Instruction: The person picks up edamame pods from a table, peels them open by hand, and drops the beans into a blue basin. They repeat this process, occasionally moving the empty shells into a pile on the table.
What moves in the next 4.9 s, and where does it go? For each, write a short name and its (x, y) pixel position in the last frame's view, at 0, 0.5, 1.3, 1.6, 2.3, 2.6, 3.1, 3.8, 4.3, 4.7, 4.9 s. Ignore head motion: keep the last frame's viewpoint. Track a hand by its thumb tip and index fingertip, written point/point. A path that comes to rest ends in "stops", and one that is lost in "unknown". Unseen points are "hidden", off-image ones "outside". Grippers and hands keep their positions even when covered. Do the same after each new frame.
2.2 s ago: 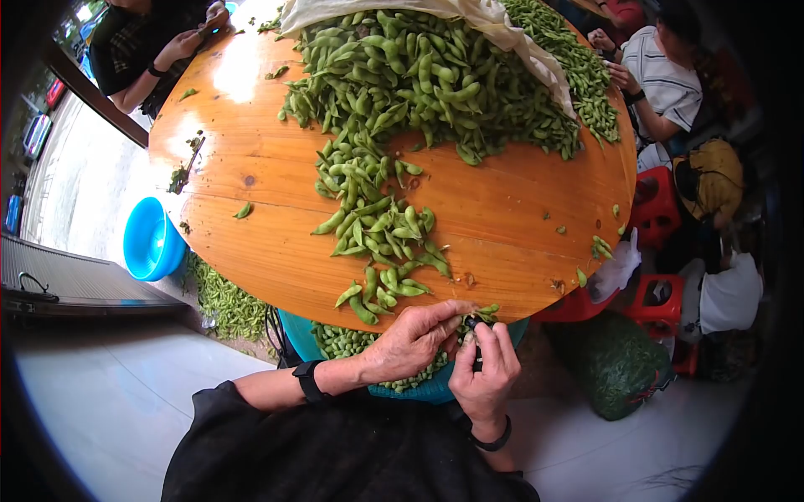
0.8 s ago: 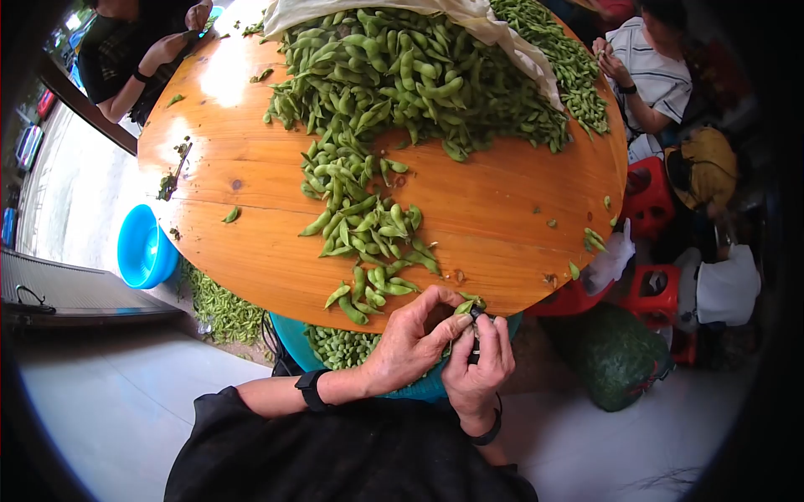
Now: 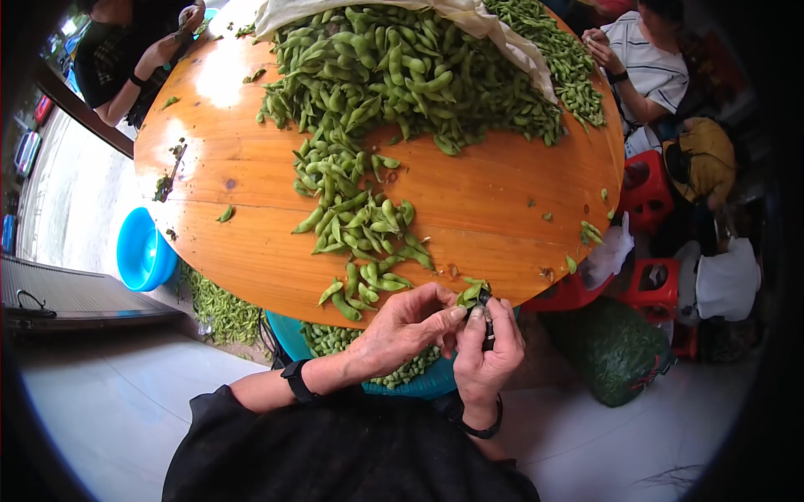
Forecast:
small black peeling tool: (486, 316) (419, 295) (278, 238) (331, 251) (459, 334) (474, 353) (512, 362) (487, 348) (470, 345) (498, 359) (549, 359)
green edamame pod: (470, 297) (386, 280) (255, 238) (288, 241) (440, 331) (469, 345) (515, 361) (479, 352) (452, 344) (478, 357) (508, 334)
left hand: (459, 312)/(465, 312) (397, 306)/(395, 314) (265, 259)/(284, 262) (299, 266)/(313, 277) (424, 354)/(413, 349) (445, 360)/(436, 355) (489, 375)/(470, 371) (459, 352)/(435, 358) (441, 345)/(434, 362) (444, 365)/(455, 365) (418, 377)/(423, 372)
right hand: (472, 314)/(479, 296) (415, 297)/(412, 276) (285, 246)/(270, 231) (322, 261)/(315, 240) (442, 347)/(433, 331) (465, 353)/(470, 336) (497, 368)/(492, 352) (468, 349)/(467, 340) (455, 351)/(450, 336) (483, 362)/(485, 349) (544, 353)/(553, 352)

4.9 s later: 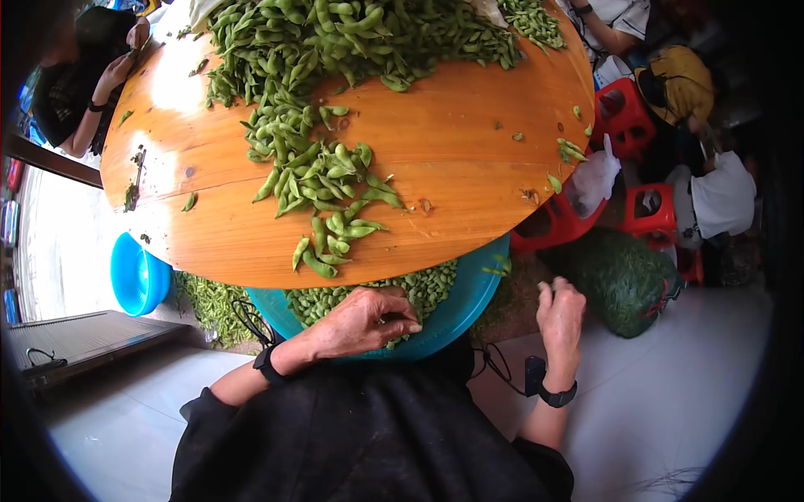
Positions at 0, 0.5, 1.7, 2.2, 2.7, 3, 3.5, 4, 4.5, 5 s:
small black peeling tool: (553, 291) hidden hidden (585, 258) (410, 238) (406, 242) (406, 235) (429, 254) (434, 283) (435, 265)
green edamame pod: hidden hidden hidden hidden (380, 235) (387, 232) (394, 230) (403, 257) (391, 291) (403, 250)
left hand: (412, 329)/(417, 324) (397, 337)/(398, 331) (328, 256)/(339, 235) (348, 237)/(351, 211) (364, 247)/(369, 230) (373, 248)/(363, 239) (380, 245)/(369, 238) (409, 273)/(398, 238) (399, 272)/(400, 269) (404, 266)/(390, 248)
right hand: (547, 284)/(556, 283) (426, 323)/(424, 321) (479, 285)/(479, 284) (579, 255)/(577, 246) (400, 243)/(387, 222) (404, 248)/(384, 231) (400, 245)/(383, 226) (416, 269)/(402, 254) (412, 294)/(404, 286) (420, 267)/(415, 249)

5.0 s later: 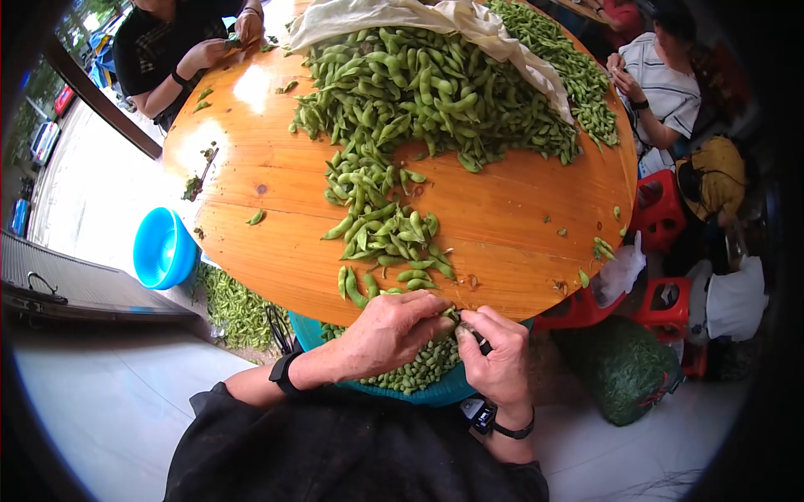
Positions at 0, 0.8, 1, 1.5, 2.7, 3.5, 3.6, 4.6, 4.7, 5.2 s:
small black peeling tool: (474, 334) (454, 318) (456, 316) (491, 326) (475, 344) (470, 342) (472, 341) (475, 333) (477, 333) (599, 355)
green edamame pod: (451, 316) (441, 308) (440, 307) (469, 308) (455, 317) (449, 324) (451, 323) (454, 319) (456, 321) (590, 322)
green edamame pod: (413, 275) (413, 275) (413, 275) (413, 275) (413, 275) (413, 275) (413, 275) (413, 275) (413, 275) (427, 285)
left hand: (449, 330)/(440, 313) (435, 308)/(453, 303) (436, 309)/(456, 302) (453, 320)/(454, 333) (451, 334)/(438, 333) (446, 336)/(430, 333) (447, 336)/(431, 332) (448, 319)/(461, 326) (453, 328)/(463, 333) (411, 305)/(419, 288)
right hand: (460, 333)/(460, 318) (444, 331)/(450, 314) (451, 328)/(455, 311) (477, 325)/(474, 309) (463, 342)/(464, 326) (461, 345)/(462, 328) (460, 344)/(463, 327) (465, 330)/(470, 317) (467, 332)/(472, 319) (599, 349)/(611, 335)

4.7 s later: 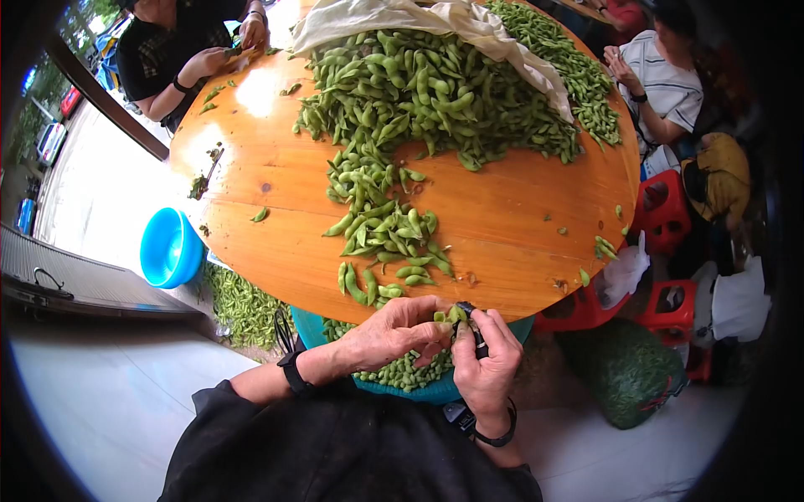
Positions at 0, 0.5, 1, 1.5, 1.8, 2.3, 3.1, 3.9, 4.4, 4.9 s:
small black peeling tool: (474, 329) (600, 355) (488, 311) (464, 310) (465, 315) (461, 322) (554, 347) (467, 305) stops
green edamame pod: (452, 316) (591, 322) hidden hidden hidden hidden hidden hidden hidden hidden
green edamame pod: (411, 271) (424, 281) (437, 292) (450, 302) (452, 307) (445, 316) (540, 332) hidden hidden hidden
green edamame pod: (371, 285) (371, 285) (371, 285) (371, 285) (371, 285) (371, 285) (371, 285) (434, 290) (444, 293) (446, 301)
left hand: (448, 323)/(460, 329) (407, 301)/(416, 284) (414, 298)/(432, 276) (435, 311)/(431, 308) (438, 314)/(430, 314) (442, 330)/(426, 322) (412, 374)/(429, 352) (428, 300)/(436, 278) (435, 298)/(433, 291) (437, 298)/(436, 296)
right hand: (463, 328)/(468, 315) (600, 349)/(612, 335) (483, 316)/(481, 298) (458, 316)/(445, 296) (457, 322)/(447, 301) (452, 325)/(449, 316) (546, 346)/(546, 335) (457, 311)/(453, 293) (453, 306)/(455, 293) (456, 311)/(459, 303)

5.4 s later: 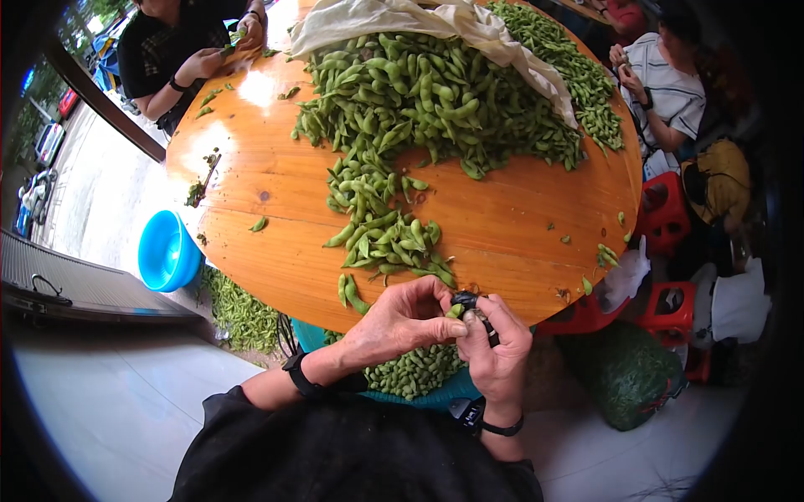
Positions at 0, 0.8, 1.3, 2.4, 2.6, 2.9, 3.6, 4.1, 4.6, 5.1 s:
small black peeling tool: (476, 315) (481, 321) (481, 324) (536, 346) (475, 332) (471, 331) (478, 338) (477, 342) (488, 338) (573, 369)
left hand: (464, 320)/(457, 310) (439, 300)/(460, 299) (446, 311)/(460, 303) (417, 324)/(440, 307) (446, 333)/(445, 320) (446, 328)/(441, 322) (453, 352)/(446, 330) (454, 331)/(445, 350) (451, 333)/(469, 336) (386, 317)/(396, 297)
right hand: (468, 317)/(464, 305) (470, 320)/(477, 310) (476, 322)/(479, 307) (527, 352)/(530, 338) (467, 341)/(462, 322) (463, 339)/(457, 323) (467, 341)/(464, 331) (464, 347)/(468, 332) (477, 345)/(477, 334) (566, 375)/(569, 361)

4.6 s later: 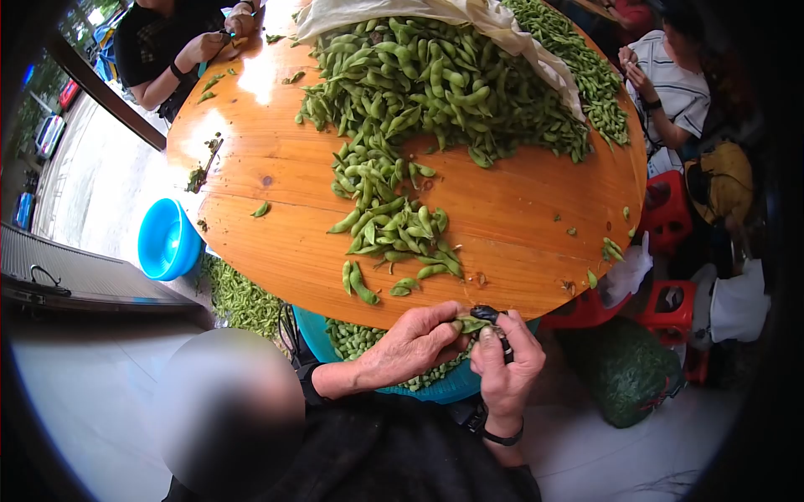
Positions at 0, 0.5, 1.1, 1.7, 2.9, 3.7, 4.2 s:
small black peeling tool: (495, 329) (576, 363) (469, 313) (471, 317) (476, 352) (606, 361) (586, 366)
green edamame pod: (407, 284) (409, 284) (451, 311) (457, 318) (461, 356) (600, 354) hidden
left hand: (458, 323)/(476, 326) (392, 306)/(403, 285) (443, 317)/(440, 309) (448, 311)/(438, 293) (448, 362)/(447, 359) (404, 340)/(433, 326) (394, 342)/(408, 332)
right hand: (484, 336)/(484, 325) (570, 368)/(573, 355) (460, 323)/(453, 303) (470, 322)/(460, 307) (459, 361)/(473, 344) (602, 353)/(612, 350) (584, 355)/(592, 350)

